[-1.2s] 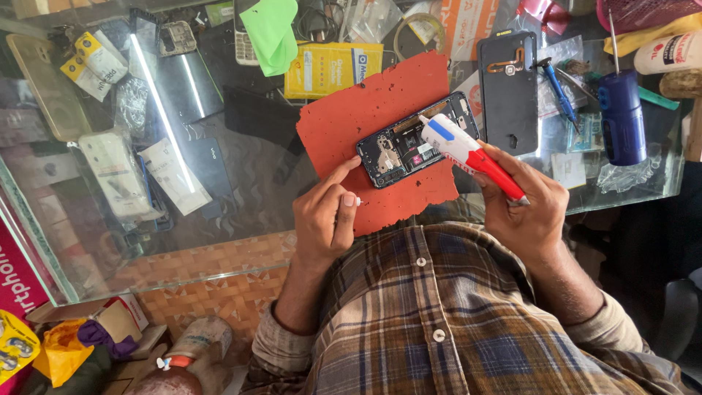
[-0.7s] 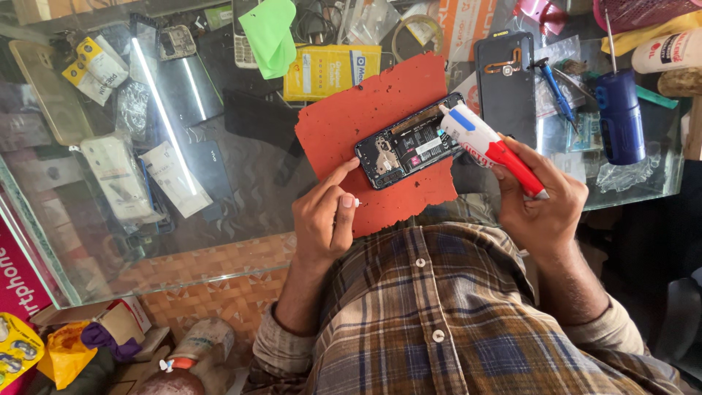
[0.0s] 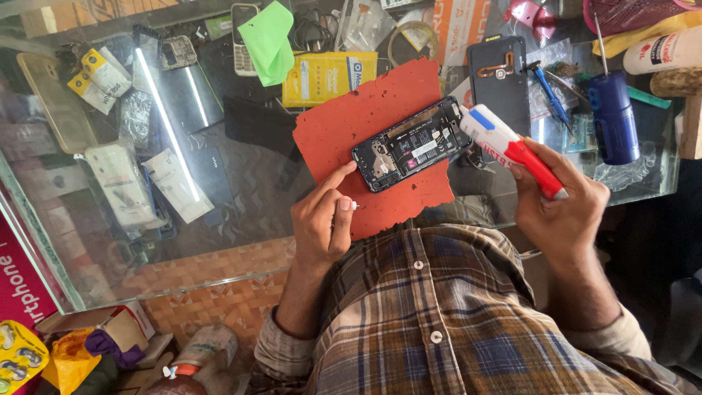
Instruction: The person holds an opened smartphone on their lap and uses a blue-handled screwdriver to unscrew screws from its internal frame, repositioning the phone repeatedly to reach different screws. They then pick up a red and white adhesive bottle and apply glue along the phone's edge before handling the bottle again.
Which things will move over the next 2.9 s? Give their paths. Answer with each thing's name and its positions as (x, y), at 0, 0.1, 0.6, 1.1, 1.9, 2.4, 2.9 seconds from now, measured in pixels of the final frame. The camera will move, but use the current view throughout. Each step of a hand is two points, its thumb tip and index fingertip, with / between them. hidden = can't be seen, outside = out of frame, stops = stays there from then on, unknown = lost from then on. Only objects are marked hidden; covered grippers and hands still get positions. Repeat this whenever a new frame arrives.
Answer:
red and white glue tube: (511, 150) (519, 163) (494, 148) (496, 145) (423, 187) (452, 225) (444, 248)
small white glue cap: (353, 205) (353, 205) (353, 205) (351, 205) (442, 223) (528, 204) (511, 253)
left hand: (345, 194)/(343, 211) (344, 194)/(344, 210) (344, 195)/(344, 208) (343, 196)/(342, 208) (443, 223)/(439, 217) (464, 241)/(449, 200) (454, 248)/(443, 221)
right hand: (517, 165)/(528, 145) (527, 180)/(539, 154) (500, 165)/(512, 139) (501, 162)/(515, 135) (435, 229)/(460, 201) (525, 210)/(524, 196) (514, 258)/(508, 248)

